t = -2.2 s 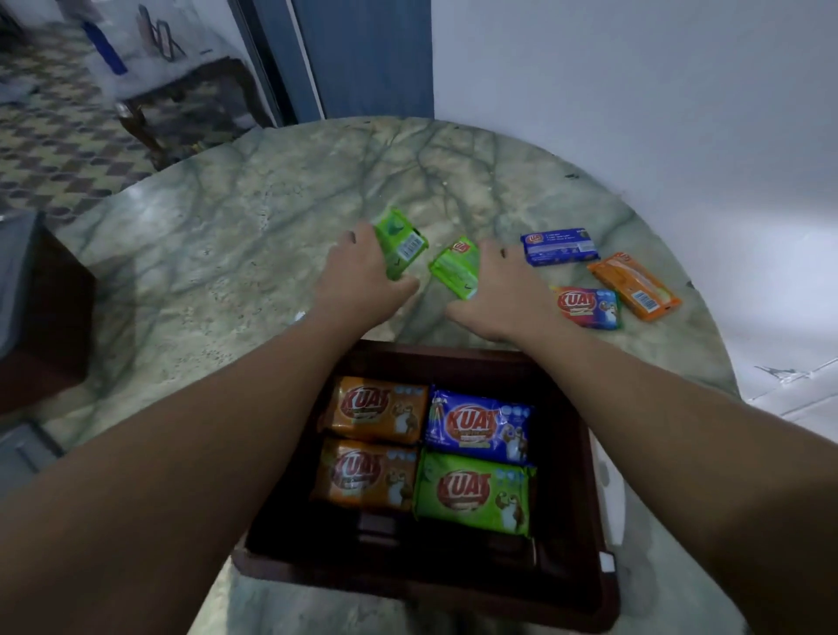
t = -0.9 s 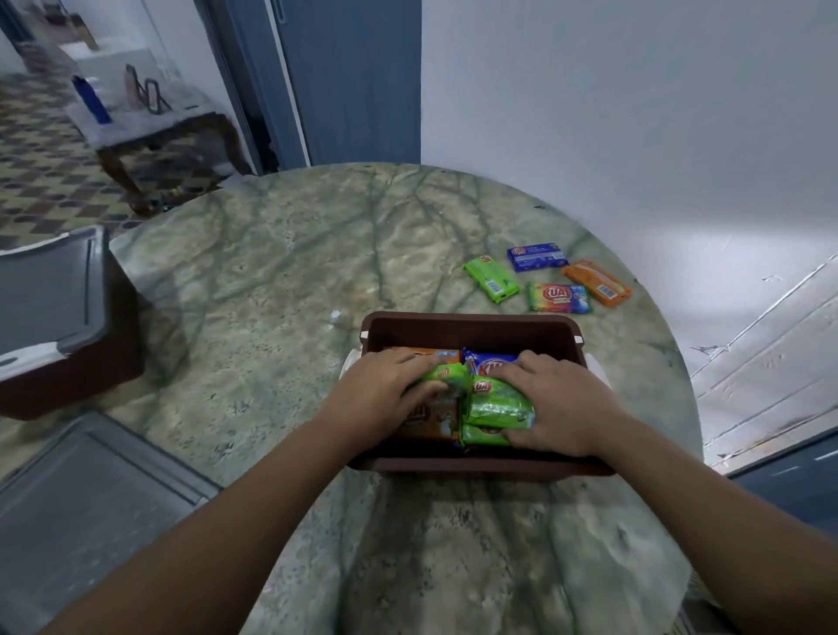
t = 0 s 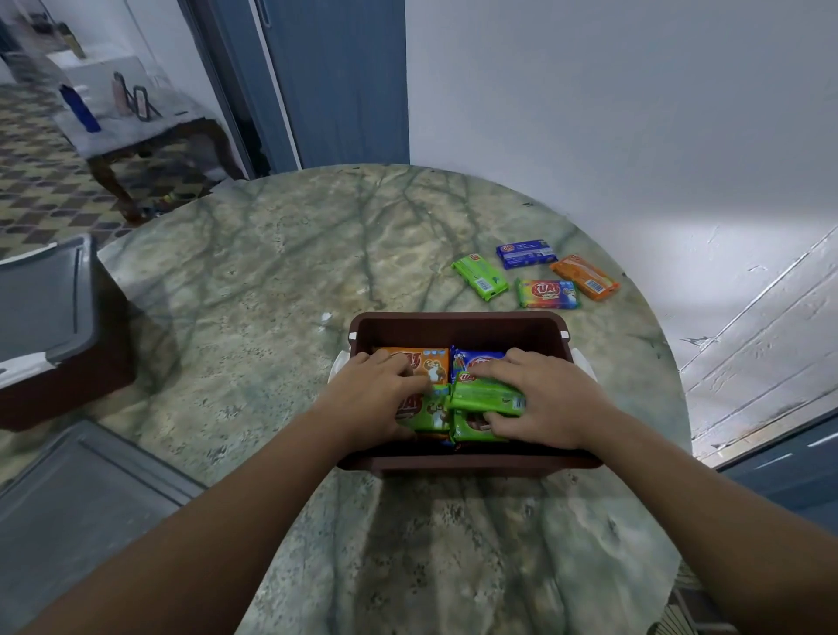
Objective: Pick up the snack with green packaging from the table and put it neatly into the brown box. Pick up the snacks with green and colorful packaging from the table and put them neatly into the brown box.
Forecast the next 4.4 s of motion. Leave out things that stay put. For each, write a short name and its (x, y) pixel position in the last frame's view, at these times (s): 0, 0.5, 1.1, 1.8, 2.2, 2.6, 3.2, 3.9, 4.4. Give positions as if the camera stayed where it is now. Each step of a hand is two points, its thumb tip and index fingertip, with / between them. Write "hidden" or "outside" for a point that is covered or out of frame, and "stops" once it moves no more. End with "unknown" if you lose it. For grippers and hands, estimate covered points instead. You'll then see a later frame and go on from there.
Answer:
green snack pack: (420, 410) (420, 408) (421, 410) (507, 365) stops
green snack pack: (488, 397) (491, 410) (491, 417) (583, 365) stops
green snack pack: (481, 276) (481, 276) (481, 276) (481, 276) (481, 276) (481, 276) (481, 276) (490, 284) (486, 294)
brown plastic box: (463, 393) (463, 393) (463, 393) (463, 393) (466, 393) (527, 366) (561, 345) stops
left hand: (424, 429)/(436, 377) (425, 426)/(435, 376) (425, 429)/(434, 377) (400, 352)/(348, 323) (368, 346)/(352, 333) (423, 324)/(415, 320) (479, 311)/(441, 282) (485, 271)/(492, 262) (474, 293)/(487, 263)
right hand: (486, 416)/(470, 369) (490, 381)/(473, 366) (481, 402)/(472, 380) (507, 361)/(518, 327) (550, 349)/(563, 344) (595, 322)/(606, 312) (622, 315)/(643, 289) (544, 289)/(537, 271) (546, 302)/(534, 280)

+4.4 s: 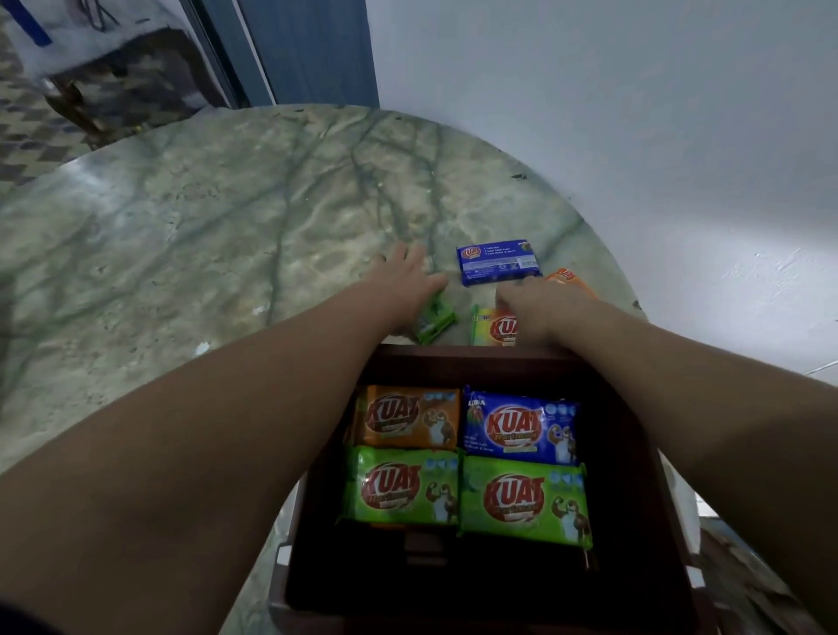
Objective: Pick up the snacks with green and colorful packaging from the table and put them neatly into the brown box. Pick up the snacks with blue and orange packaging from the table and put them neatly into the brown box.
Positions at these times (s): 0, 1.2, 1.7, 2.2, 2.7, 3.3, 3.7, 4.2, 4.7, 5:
green snack pack: (433, 318) (438, 387) (433, 402) (432, 411) (430, 405) (429, 414) (417, 408) stops
multicolored snack pack: (499, 327) (520, 420) (517, 410) (517, 412) (514, 409) (514, 413) (525, 420) stops
blue snack pack: (498, 261) (498, 261) (498, 261) (498, 261) (498, 261) (498, 261) (498, 261) (516, 259) (505, 267) (489, 253)
orange snack pack: (568, 280) (568, 280) (568, 280) (568, 280) (568, 280) (568, 280) (568, 280) (564, 304) (544, 298) (550, 275)
left hand: (410, 324)/(435, 277) (425, 425)/(419, 385) (431, 408)/(432, 372) (415, 405)/(436, 368) (426, 445)/(448, 396) (446, 476)/(447, 397) (452, 380)/(444, 371) (514, 276)/(503, 249) (504, 286)/(483, 250) (499, 283)/(467, 244)
right hand: (510, 345)/(501, 306) (525, 482)/(518, 392) (517, 459)/(514, 370) (522, 458)/(507, 378) (517, 450)/(495, 387) (510, 555)/(474, 427) (554, 395)/(544, 366) (555, 303)/(569, 276) (557, 325)/(571, 288) (546, 306)/(559, 259)

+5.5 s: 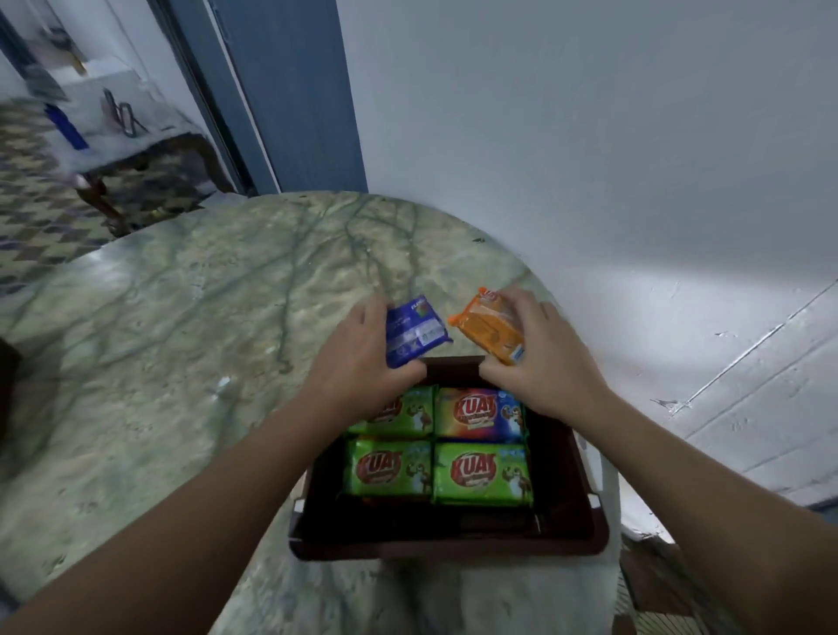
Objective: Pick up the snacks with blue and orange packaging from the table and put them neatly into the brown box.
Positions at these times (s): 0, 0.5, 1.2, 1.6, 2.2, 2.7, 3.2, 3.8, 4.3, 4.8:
blue snack pack: (414, 330) (398, 442) (397, 466) (402, 464) (403, 463) (404, 462) (403, 460) outside stops
orange snack pack: (491, 325) (483, 450) (475, 463) (476, 462) (478, 478) (475, 466) (474, 465) outside stops
brown plastic box: (445, 458) (445, 458) (445, 458) (445, 458) (445, 458) (445, 458) (445, 458) (454, 444) (449, 446) (411, 495)
left hand: (423, 367)/(395, 317) (398, 477)/(393, 406) (396, 440)/(409, 422) (403, 497)/(414, 427) (407, 496)/(413, 428) (407, 493)/(415, 428) (413, 496)/(412, 431) (359, 403)/(323, 390) (341, 406)/(328, 398) (292, 462)/(281, 448)
right hand: (484, 363)/(496, 297) (486, 489)/(476, 414) (479, 500)/(469, 419) (479, 500)/(471, 421) (481, 453)/(457, 421) (469, 506)/(454, 440) (457, 490)/(460, 429) (539, 412)/(550, 387) (540, 414)/(542, 393) (515, 450)/(513, 434)

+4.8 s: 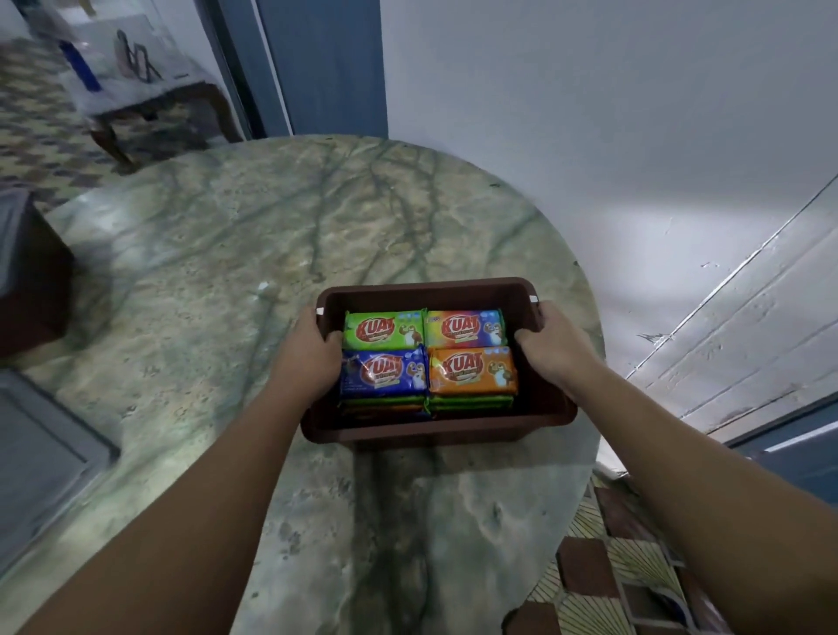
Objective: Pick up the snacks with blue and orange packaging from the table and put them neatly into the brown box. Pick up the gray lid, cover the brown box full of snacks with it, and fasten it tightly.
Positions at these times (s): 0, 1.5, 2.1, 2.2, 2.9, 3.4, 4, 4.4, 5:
brown plastic box: (435, 363) (143, 528) (88, 554) stops
gray plastic lid: (42, 452) (42, 452) (42, 452) (72, 471) (76, 453) (172, 448) (262, 464) (271, 462) (264, 451)
left hand: (336, 331)/(325, 322) (49, 447)/(37, 441) outside outside outside outside (21, 470)/outside (39, 469)/(4, 463) (54, 471)/(33, 464)
right hand: (523, 330)/(522, 319) (295, 473)/(320, 440) outside outside outside/(10, 405) (43, 436)/(160, 392) (242, 450)/(314, 415) (243, 452)/(314, 425) (246, 465)/(320, 445)

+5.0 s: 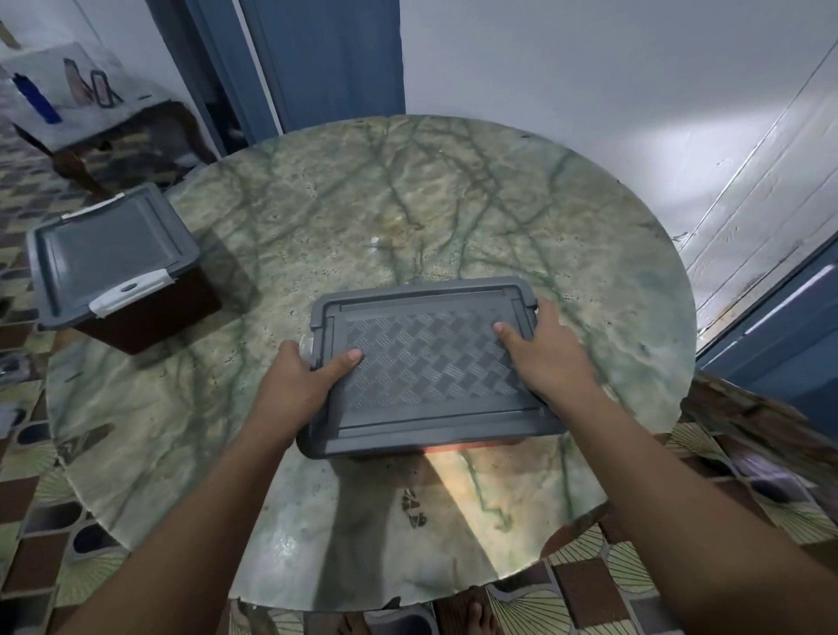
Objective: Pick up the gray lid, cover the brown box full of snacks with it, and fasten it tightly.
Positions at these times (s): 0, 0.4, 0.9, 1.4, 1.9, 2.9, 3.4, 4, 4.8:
brown plastic box: (439, 386) (439, 386) (439, 386) (432, 383) (426, 384) (395, 317) (426, 234) (431, 214) (429, 218)
gray plastic lid: (429, 363) (429, 362) (432, 362) (430, 365) (425, 367) (398, 300) (429, 215) (432, 195) (411, 192)
left hand: (362, 347)/(321, 359) (349, 359)/(312, 324) (348, 361)/(310, 328) (384, 305)/(373, 283) (387, 292)/(363, 316) (334, 285)/(330, 312) (376, 198)/(371, 221) (381, 180)/(362, 176) (69, 272)/(26, 280)
right hand: (498, 319)/(531, 306) (501, 325)/(541, 283) (518, 320)/(519, 342) (507, 319)/(529, 339) (514, 305)/(564, 301) (464, 309)/(468, 336) (484, 219)/(488, 240) (484, 204)/(494, 222) (181, 227)/(195, 239)

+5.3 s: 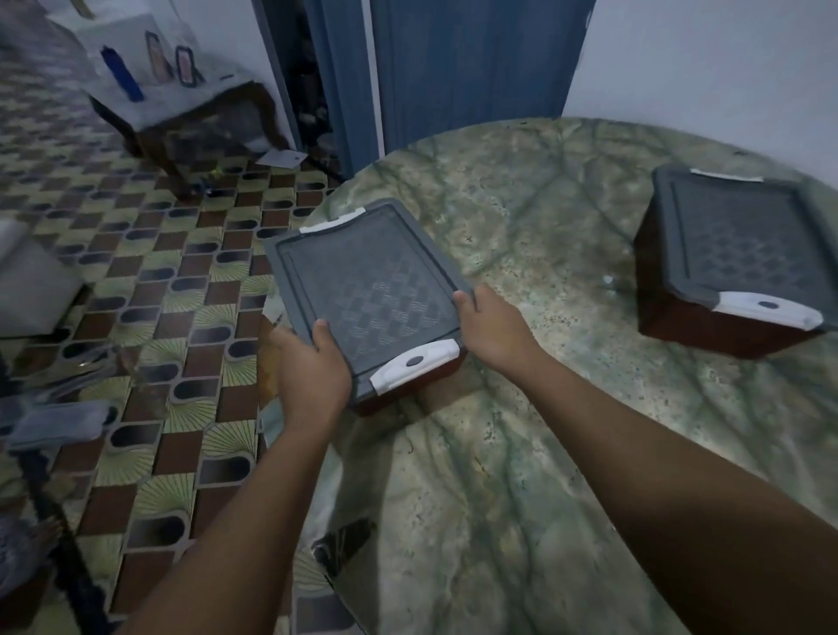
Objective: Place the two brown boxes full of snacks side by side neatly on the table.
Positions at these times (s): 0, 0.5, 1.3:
brown box with gray lid: (371, 301) (505, 321) (549, 237)
left hand: (315, 317)/(300, 332) (446, 311)/(426, 330) (497, 210)/(481, 225)
right hand: (457, 286)/(461, 301) (606, 356)/(596, 378) (625, 254)/(620, 279)

